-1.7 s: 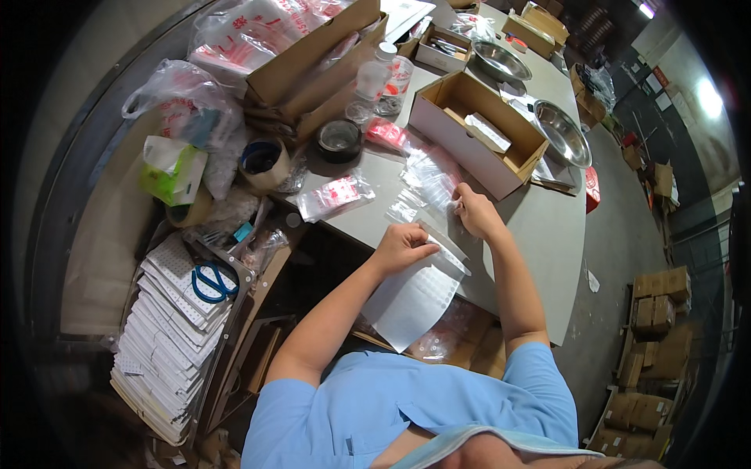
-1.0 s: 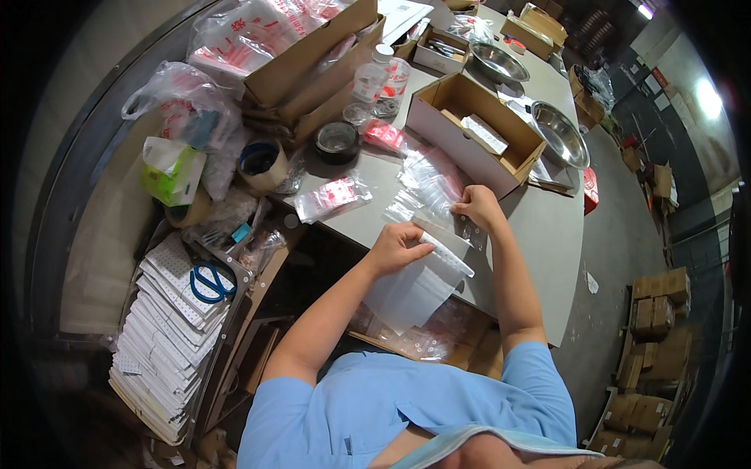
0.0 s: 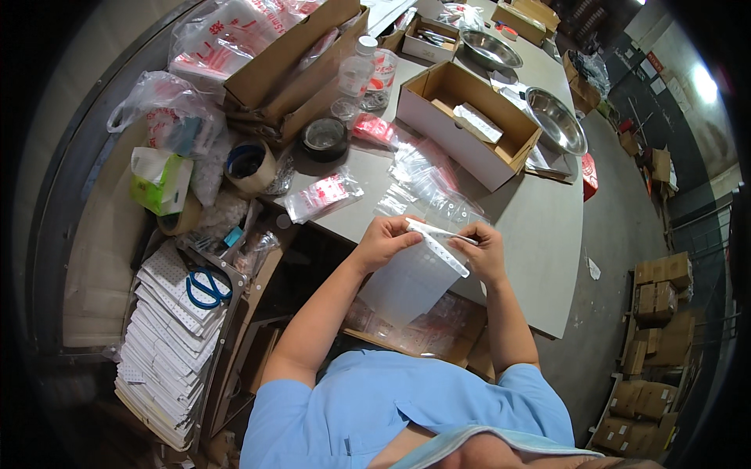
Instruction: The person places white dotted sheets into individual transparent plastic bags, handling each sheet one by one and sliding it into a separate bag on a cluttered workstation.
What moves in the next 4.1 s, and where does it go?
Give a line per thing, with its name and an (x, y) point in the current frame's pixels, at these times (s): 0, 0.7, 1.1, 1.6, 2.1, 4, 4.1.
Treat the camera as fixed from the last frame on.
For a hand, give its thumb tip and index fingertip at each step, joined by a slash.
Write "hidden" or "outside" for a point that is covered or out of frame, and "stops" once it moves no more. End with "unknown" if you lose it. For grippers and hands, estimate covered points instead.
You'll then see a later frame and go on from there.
right hand: (449, 241)/(456, 241) (457, 252)/(459, 242) (459, 251)/(466, 243) (487, 226)/(489, 220) (468, 213)/(484, 192) (452, 220)/(449, 205) (453, 221)/(450, 205)

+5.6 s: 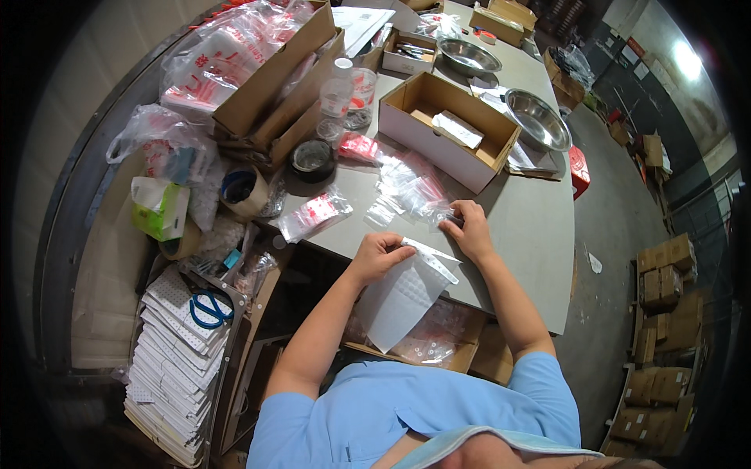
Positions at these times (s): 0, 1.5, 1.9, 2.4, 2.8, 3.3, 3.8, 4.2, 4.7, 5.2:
small clear zip bag: hidden hidden hidden hidden hidden (450, 212) (435, 208) (437, 212) (440, 219) (454, 224)
right hand: (449, 217)/(455, 208) (430, 335)/(431, 321) (422, 256)/(429, 245) (430, 261)/(433, 248) (432, 262)/(438, 252) (460, 214)/(460, 204) (445, 209)/(445, 197) (447, 211)/(453, 202) (434, 218)/(440, 208) (433, 260)/(429, 245)

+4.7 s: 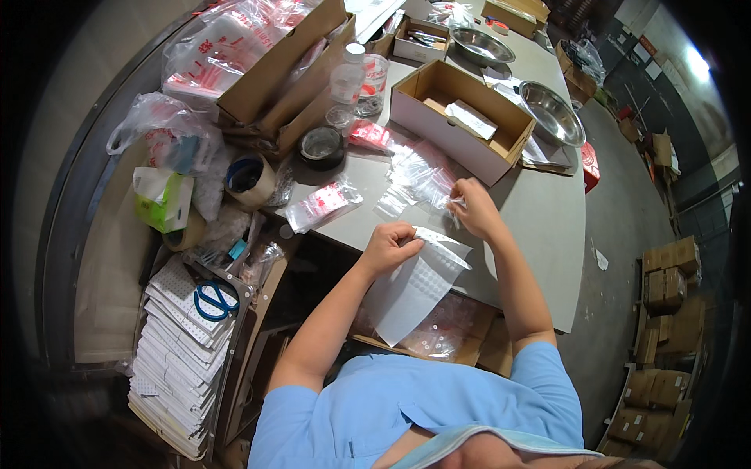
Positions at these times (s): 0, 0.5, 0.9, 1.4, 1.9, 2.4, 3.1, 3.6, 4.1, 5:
small clear zip bag: (452, 211) (465, 217) (463, 218) (465, 216) (465, 215) (467, 216) (465, 217) (465, 216) (456, 217) (450, 225)
right hand: (445, 209)/(451, 199) (444, 253)/(440, 237) (443, 253)/(439, 239) (447, 254)/(443, 241) (446, 251)/(446, 241) (444, 250)/(446, 243) (440, 255)/(445, 245) (443, 249)/(447, 239) (446, 252)/(451, 249) (464, 233)/(475, 208)

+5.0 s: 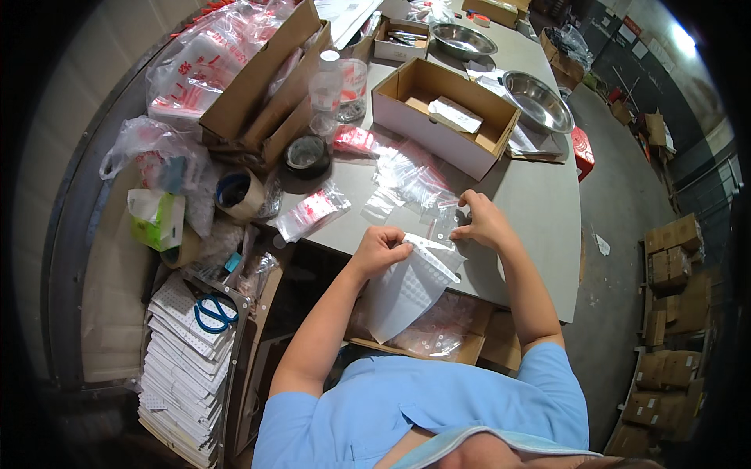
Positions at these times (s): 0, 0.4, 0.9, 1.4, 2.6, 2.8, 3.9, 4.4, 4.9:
small clear zip bag: (442, 223) (443, 224) (448, 231) (446, 264) hidden hidden hidden hidden hidden
left hand: (410, 248)/(403, 252) (410, 248)/(402, 253) (409, 248)/(401, 252) (394, 253)/(392, 254) (406, 257)/(410, 253) stops
right hand: (457, 229)/(466, 203) (453, 212)/(457, 196) (448, 201)/(456, 198) (454, 259)/(457, 235) (424, 249)/(420, 236) (424, 248)/(423, 238) (428, 247)/(423, 224) (426, 252)/(423, 227) (449, 206)/(448, 187)

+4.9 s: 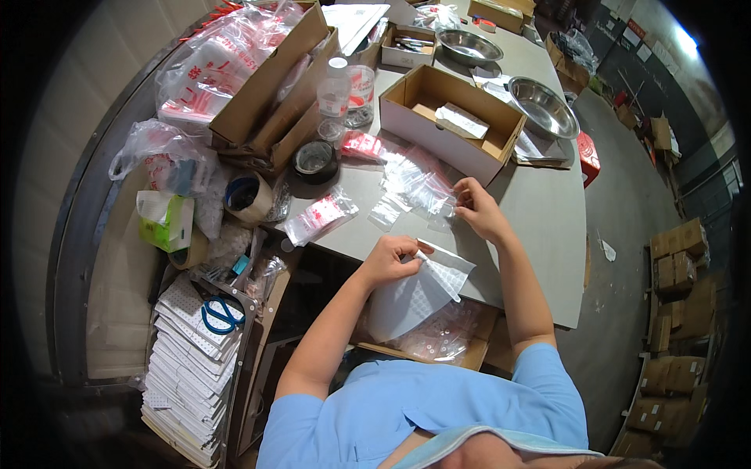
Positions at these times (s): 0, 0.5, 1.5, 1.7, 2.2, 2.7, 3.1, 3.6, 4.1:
small clear zip bag: (441, 205) (440, 198) (445, 204) (443, 215) (454, 223) (460, 217) (484, 204) (477, 204) hidden
left hand: (417, 263)/(403, 262) (416, 262)/(402, 261) (418, 253)/(421, 254) (418, 250)/(423, 250) stops
right hand: (455, 212)/(454, 193) (453, 207)/(453, 188) (457, 196)/(468, 192) (440, 242)/(445, 226) (428, 251)/(432, 240) (433, 252)/(431, 249) (492, 202)/(494, 197) (482, 207)/(489, 196) (462, 199)/(472, 196)

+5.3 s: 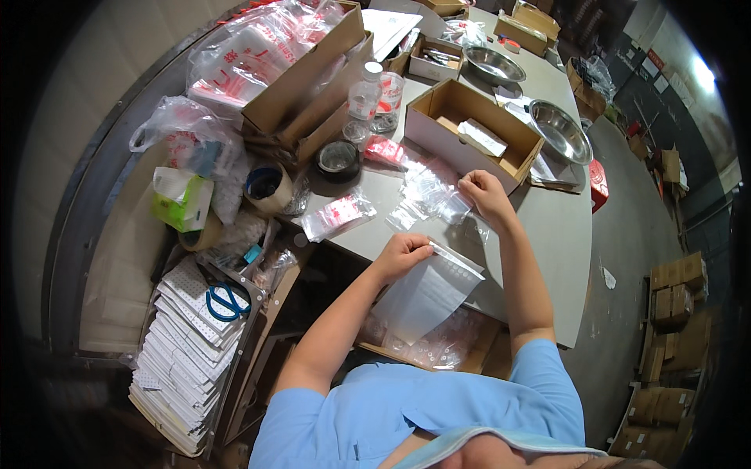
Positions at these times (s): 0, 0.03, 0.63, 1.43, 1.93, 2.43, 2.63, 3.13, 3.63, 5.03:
white dotted sticker sheet: (427, 291) (428, 290) (427, 290) (427, 290) (425, 292) (407, 298) (416, 299) (419, 300) (422, 300) (425, 303)
small clear zip bag: (454, 206) (454, 206) (456, 205) (468, 223) (472, 229) (445, 316) (428, 342) hidden hidden hidden
left hand: (431, 250)/(434, 255) (431, 250)/(433, 255) (430, 250)/(433, 254) (426, 253)/(430, 257) (419, 253)/(425, 256) (398, 238)/(413, 243) (410, 242)/(423, 244) (427, 257)/(433, 257) (423, 262)/(433, 259) (423, 268)/(438, 264)
right hand: (456, 188)/(461, 193) (456, 182)/(462, 188) (454, 184)/(463, 179) (483, 240)/(489, 220) (488, 241)/(487, 232) (467, 310)/(459, 298) (439, 348)/(431, 339) (438, 257)/(441, 248) (437, 259)/(441, 250) (435, 255)/(435, 240)

